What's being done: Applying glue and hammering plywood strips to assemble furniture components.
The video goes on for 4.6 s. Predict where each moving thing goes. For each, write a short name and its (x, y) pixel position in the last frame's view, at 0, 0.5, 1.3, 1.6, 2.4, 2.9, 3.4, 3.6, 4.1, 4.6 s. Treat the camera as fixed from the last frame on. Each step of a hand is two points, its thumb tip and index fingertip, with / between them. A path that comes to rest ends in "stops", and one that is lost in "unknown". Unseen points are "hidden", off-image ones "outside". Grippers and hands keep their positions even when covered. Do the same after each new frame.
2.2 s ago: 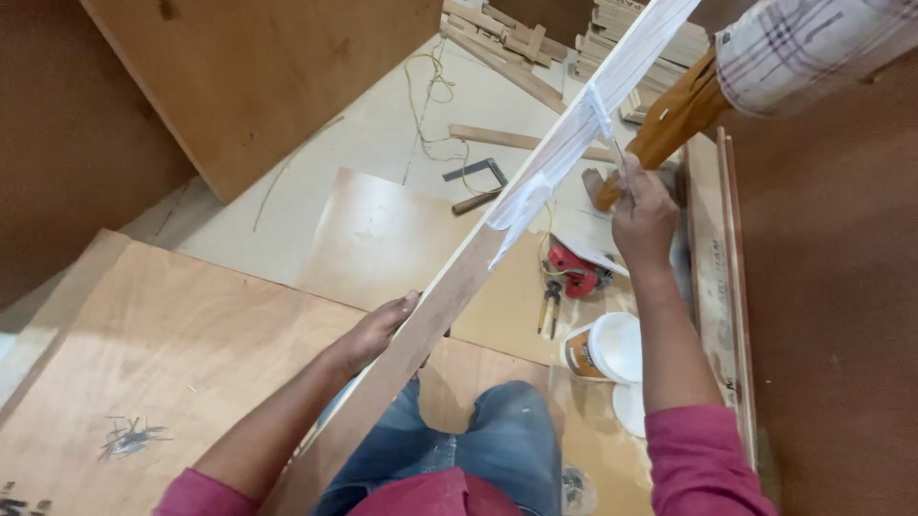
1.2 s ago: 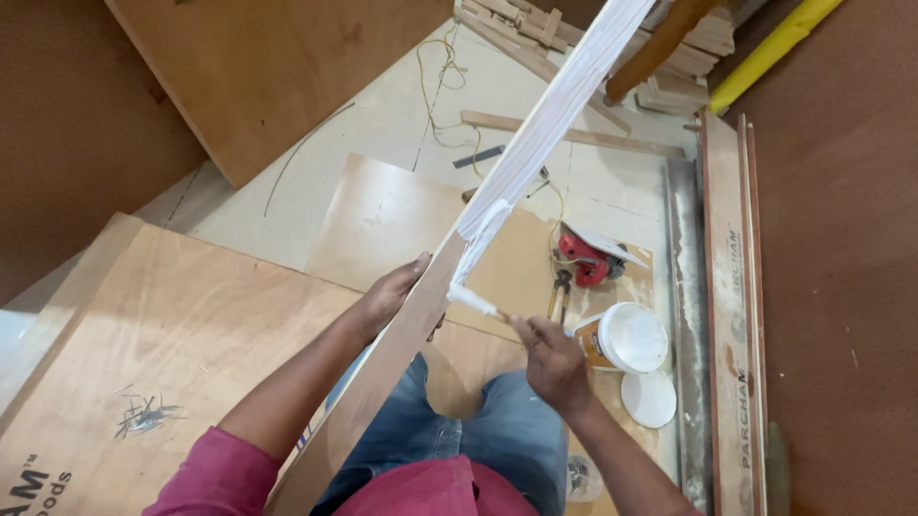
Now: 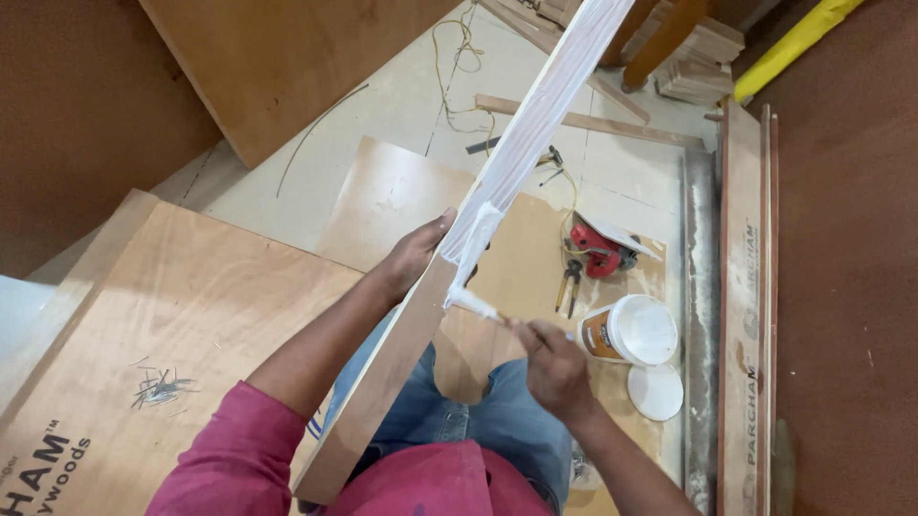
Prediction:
long plywood strip: (514, 158) (519, 149) (496, 139) (501, 126) (470, 131) (483, 122) (486, 126) (481, 122) (486, 125) (469, 153)
glue spreader stick: (496, 315) (484, 264) (526, 193) (489, 240) (497, 320) (465, 303) (464, 316) (478, 427) (480, 319) (504, 406)
left hand: (448, 211)/(481, 241) (454, 202)/(490, 229) (459, 152)/(498, 170) (464, 143)/(501, 162) (445, 120)/(483, 146) (462, 101)/(497, 121) (468, 103)/(501, 124) (462, 98)/(496, 114) (469, 98)/(500, 110) (467, 104)/(486, 121)
right hand: (528, 338)/(515, 322) (521, 291)/(507, 263) (552, 245)/(545, 218) (523, 272)/(510, 249) (526, 350)/(515, 336) (509, 324)/(490, 304) (498, 359)/(484, 331) (521, 417)/(503, 405) (529, 345)/(507, 322) (552, 422)/(534, 399)

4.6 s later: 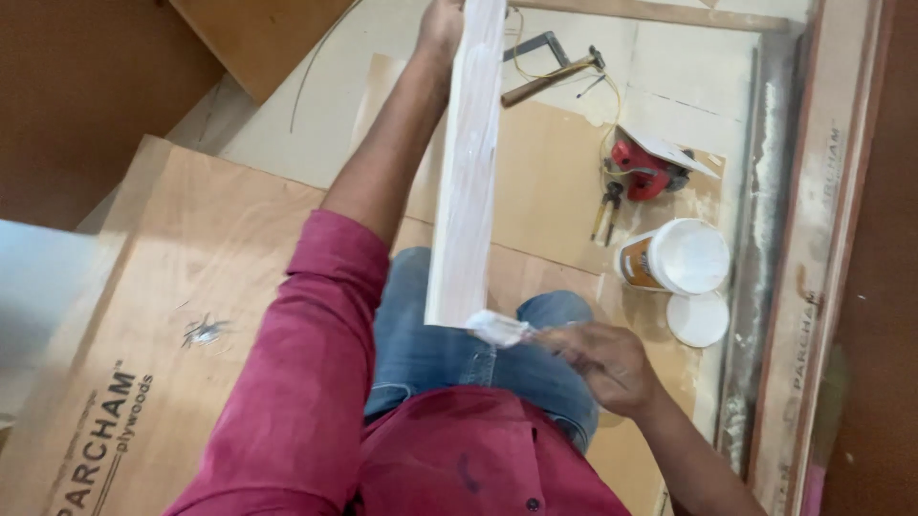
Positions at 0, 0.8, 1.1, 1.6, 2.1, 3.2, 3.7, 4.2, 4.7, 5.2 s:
long plywood strip: (480, 50) (446, 186) (397, 216) (390, 228) (382, 231) (350, 236) (375, 238) (367, 226) stops
glue spreader stick: (528, 335) (680, 287) stops
left hand: outside/(499, 4) (420, 174)/(435, 144) (397, 195)/(412, 175) (347, 191)/(356, 178) (334, 186)/(343, 177) (330, 199)/(343, 178) (332, 236)/(317, 199) (203, 325)/(198, 319) (244, 280)/(240, 283) (502, 201)/(509, 194)
right hand: (573, 356)/(553, 333) (676, 166)/(718, 118) (616, 247)/(610, 209) (546, 251)/(546, 222) (525, 257)/(525, 228) (530, 250)/(526, 230) (515, 254)/(511, 232) (575, 262)/(593, 247) (626, 405)/(635, 396) (562, 461)/(566, 458)

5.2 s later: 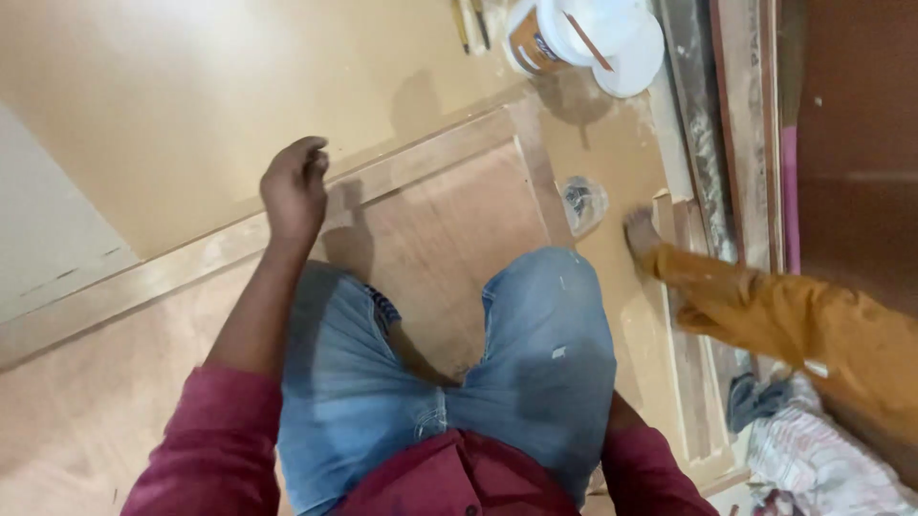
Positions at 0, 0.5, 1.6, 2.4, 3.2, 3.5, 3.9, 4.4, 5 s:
wooden-handled hammer: hidden (602, 300) (550, 177) (556, 186) (566, 189) (551, 176) (546, 180) (592, 190) (541, 190)
small steel nail: hidden (538, 125) (510, 132) (517, 136) (521, 125) hidden hidden hidden hidden
left hand: (319, 157)/(319, 141) (536, 123)/(540, 118) (506, 130)/(512, 125) (513, 133)/(515, 128) (513, 153)/(502, 117) (515, 150)/(502, 116) (511, 151)/(501, 116) stops
right hand: (584, 341)/(585, 329) (603, 311)/(605, 292) (556, 218)/(567, 216) (559, 223)/(570, 224) (569, 235)/(574, 230) (563, 223)/(573, 221) (554, 228)/(566, 226) (574, 227)/(582, 223) (555, 227)/(567, 226)

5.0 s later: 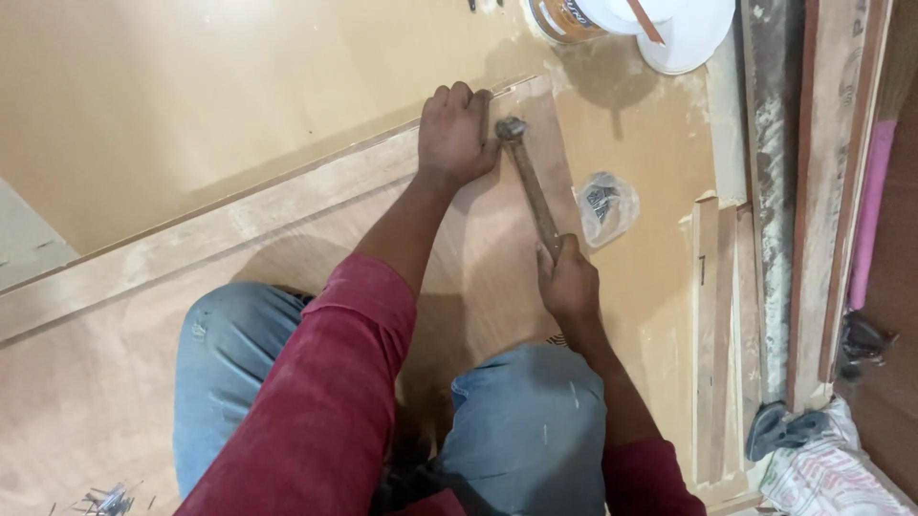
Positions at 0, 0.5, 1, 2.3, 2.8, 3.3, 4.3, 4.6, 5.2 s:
wooden-handled hammer: (534, 193) (554, 171) (564, 195) (552, 226) (571, 241) (642, 234) (568, 288) (526, 291) (501, 275)
left hand: (494, 138)/(486, 94) (497, 142)/(484, 95) (498, 140)/(486, 94) (313, 279)/(295, 250) outside/(150, 513) (169, 489)/(170, 488) (434, 194)/(430, 176) (428, 198)/(430, 202) (425, 199)/(432, 203)
right hand: (546, 244)/(563, 242) (551, 238)/(568, 233) (546, 244)/(559, 241) (545, 273)/(569, 265) (566, 278)/(581, 281) (644, 293)/(672, 283) (552, 320)/(557, 326) (524, 319)/(522, 325) (506, 310)/(510, 312)

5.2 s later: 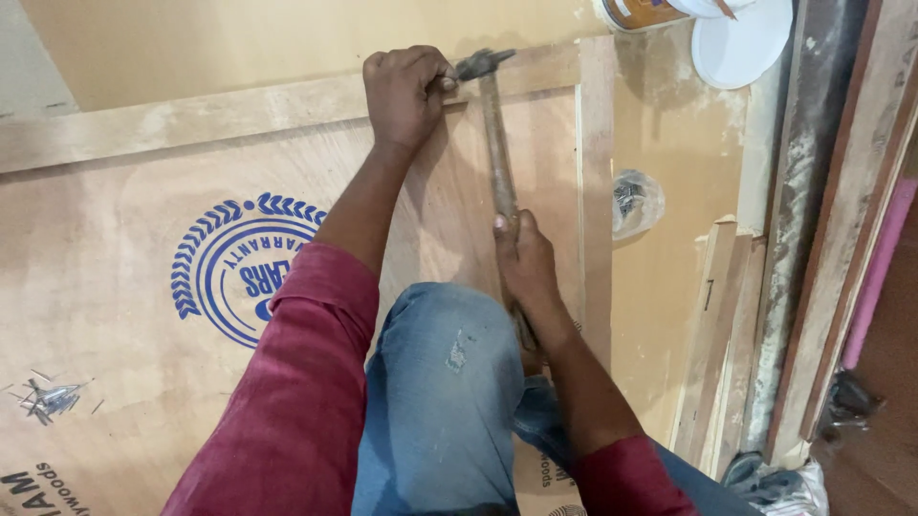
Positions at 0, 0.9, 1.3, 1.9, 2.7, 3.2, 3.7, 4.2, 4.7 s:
wooden-handled hammer: (502, 183) (512, 193) (515, 192) (603, 171) (652, 212) (490, 186) (491, 184) (478, 190) (395, 212)
left hand: (440, 73)/(447, 76) (435, 116)/(403, 68) (435, 112)/(409, 64) (431, 117)/(406, 66) (434, 114)/(408, 66) (434, 113)/(407, 67) (428, 117)/(403, 71) (428, 116)/(401, 70) (130, 273)/(114, 258)
right hand: (500, 220)/(502, 229) (503, 213)/(506, 230) (506, 215)/(505, 231) (550, 230)/(537, 232) (537, 236)/(531, 233) (474, 232)/(492, 233) (477, 233)/(494, 224) (466, 230)/(488, 230) (405, 258)/(422, 250)

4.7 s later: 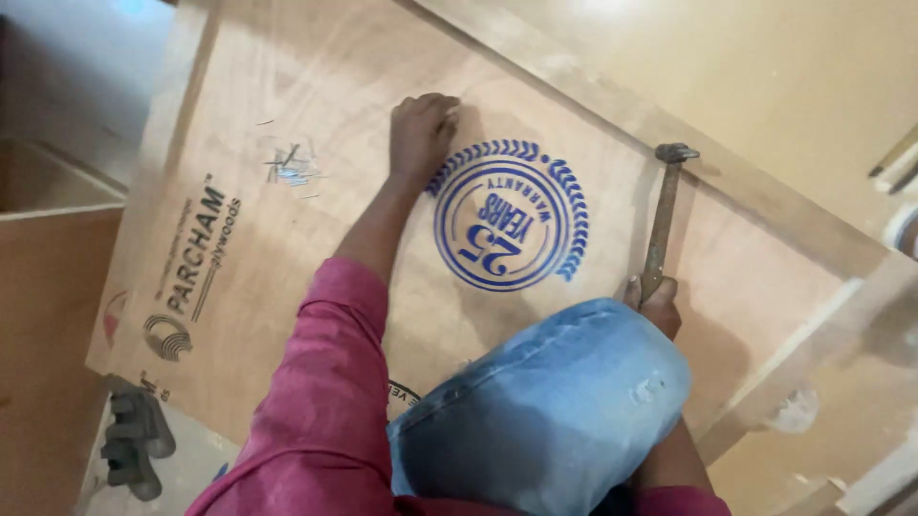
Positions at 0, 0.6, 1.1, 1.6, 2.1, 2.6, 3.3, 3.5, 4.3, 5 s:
wooden-handled hammer: (660, 236) (592, 219) (657, 237) (693, 241) (684, 220) (704, 214) (720, 218) (674, 224) (654, 213) (652, 216)
left hand: (453, 120)/(456, 103) (309, 141)/(297, 141) (651, 111)/(664, 92) (669, 110)/(673, 113) (670, 119)/(672, 120) (667, 121)/(668, 116) (648, 147)/(656, 92) (646, 147)/(654, 92) (642, 145)/(648, 95) (644, 145)/(657, 93)
right hand: (634, 273)/(647, 278) (581, 247)/(600, 247) (634, 274)/(641, 279) (663, 279)/(661, 290) (660, 261)/(664, 271) (668, 255)/(669, 267) (678, 263)/(675, 273) (654, 262)/(656, 269) (642, 251)/(648, 257) (643, 254)/(656, 259)

